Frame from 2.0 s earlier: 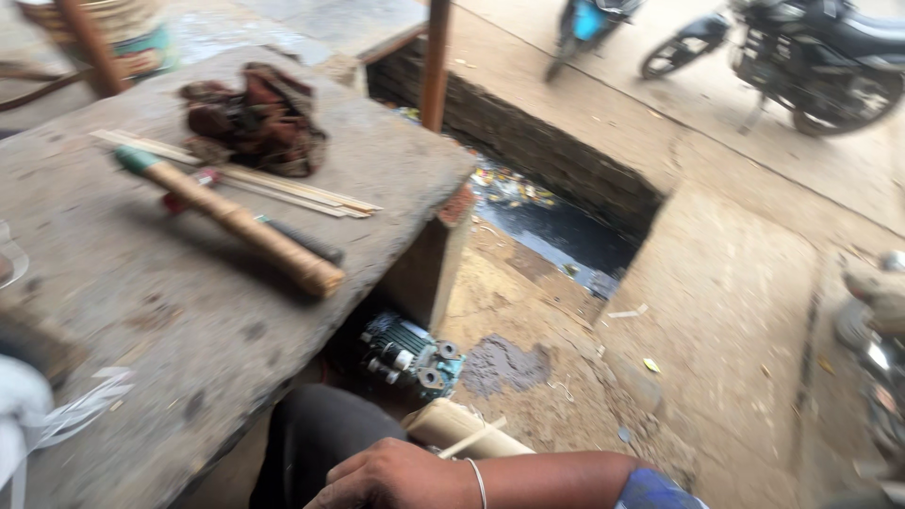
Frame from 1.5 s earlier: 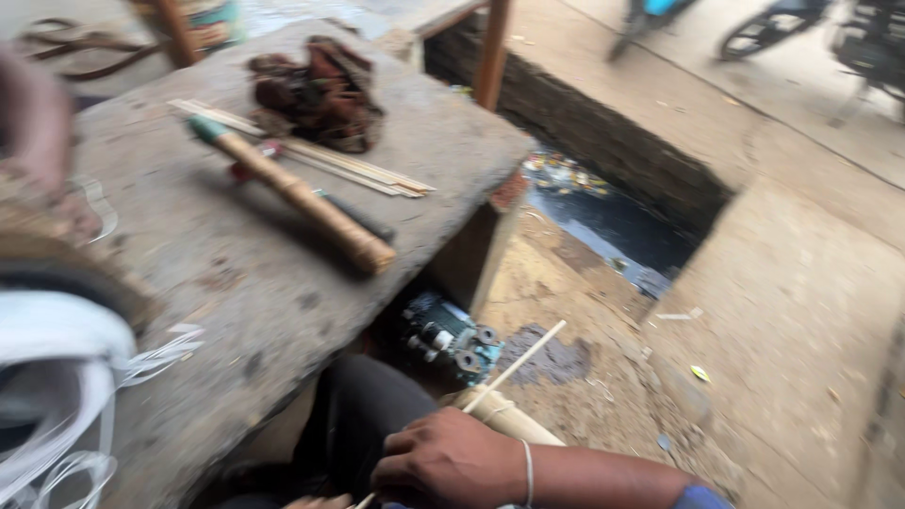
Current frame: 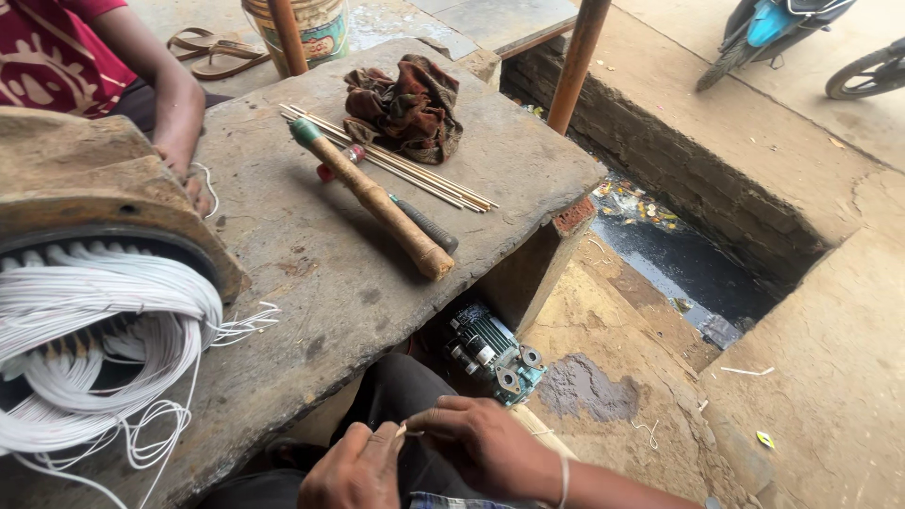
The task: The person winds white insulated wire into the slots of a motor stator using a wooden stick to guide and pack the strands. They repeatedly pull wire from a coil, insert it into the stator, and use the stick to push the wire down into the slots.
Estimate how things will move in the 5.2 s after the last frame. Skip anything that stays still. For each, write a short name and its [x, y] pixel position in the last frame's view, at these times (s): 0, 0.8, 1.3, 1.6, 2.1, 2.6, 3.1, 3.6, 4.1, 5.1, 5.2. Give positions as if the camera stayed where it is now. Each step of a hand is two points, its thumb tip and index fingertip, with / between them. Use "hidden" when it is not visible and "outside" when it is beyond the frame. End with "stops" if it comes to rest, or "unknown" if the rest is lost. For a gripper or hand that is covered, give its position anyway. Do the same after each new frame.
long thin wooden stick: [413, 431] [510, 307] [616, 189] [603, 183] [361, 448] [370, 507] outside outside [265, 424] [235, 457] [221, 472]
short wooden stick piece: hidden [376, 224] [366, 265] stops
short wooden stick piece: hidden hidden hidden hidden [329, 499] [306, 485] [298, 487] [183, 465] hidden hidden hidden
left hand: [395, 446]/[389, 430] [361, 202]/[358, 193] [405, 333]/[406, 316] [362, 447]/[357, 431] [318, 487]/[320, 472] [314, 492]/[315, 485] [306, 495]/[310, 480] [189, 470]/[203, 466] [90, 417]/[87, 361] [80, 497]/[93, 467] outside/[99, 491]
right hand: [430, 447]/[405, 432] [521, 327]/[509, 311] [501, 237]/[496, 239] [491, 222]/[500, 241] [382, 458]/[378, 442] [351, 486]/[351, 473] [329, 504]/[323, 496] outside/[203, 468] [77, 375]/[60, 352] [79, 378]/[71, 373] [69, 380]/[100, 380]

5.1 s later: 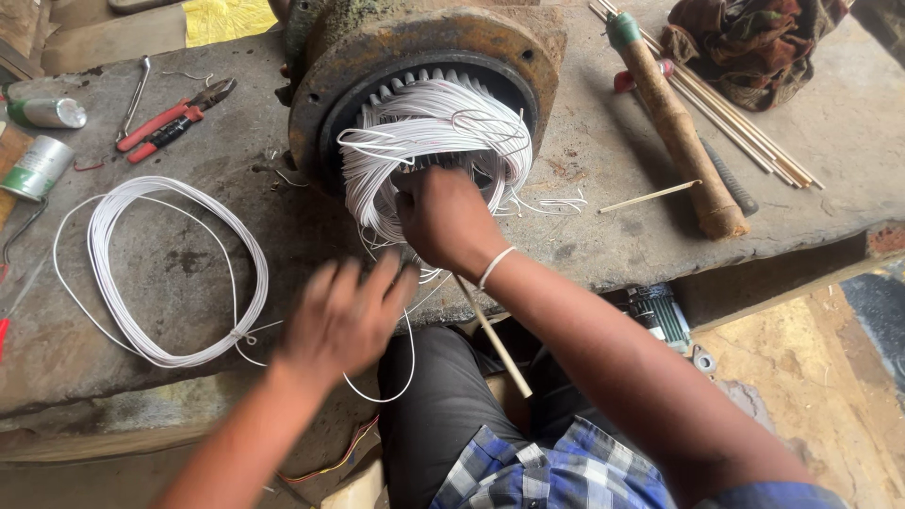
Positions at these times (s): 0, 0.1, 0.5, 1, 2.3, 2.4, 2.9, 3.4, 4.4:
long thin wooden stick: [478, 314] [459, 320] [423, 297] [409, 280] [417, 284] [425, 279] [475, 252] [550, 210] [541, 199]
left hand: [390, 287]/[401, 270] [410, 306]/[409, 289] [446, 359]/[432, 328] [430, 340]/[408, 333] [419, 307]/[400, 290] [426, 349]/[402, 331] [470, 402]/[462, 392] [478, 406]/[475, 392] [481, 408]/[478, 387]
right hand: [402, 197]/[394, 191] [390, 195]/[403, 205] [407, 249]/[405, 197] [395, 259]/[401, 218] [383, 199]/[388, 197] [390, 192]/[391, 186] [433, 181]/[445, 184] [422, 232]/[428, 227] [407, 238]/[423, 234]

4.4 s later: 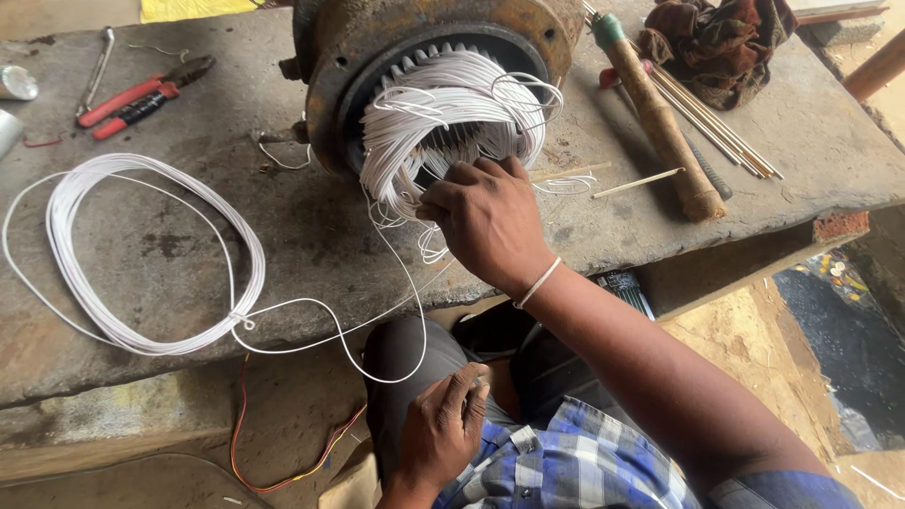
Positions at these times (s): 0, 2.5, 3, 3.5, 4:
long thin wooden stick: [552, 175] hidden [523, 176] [531, 252] [614, 167]

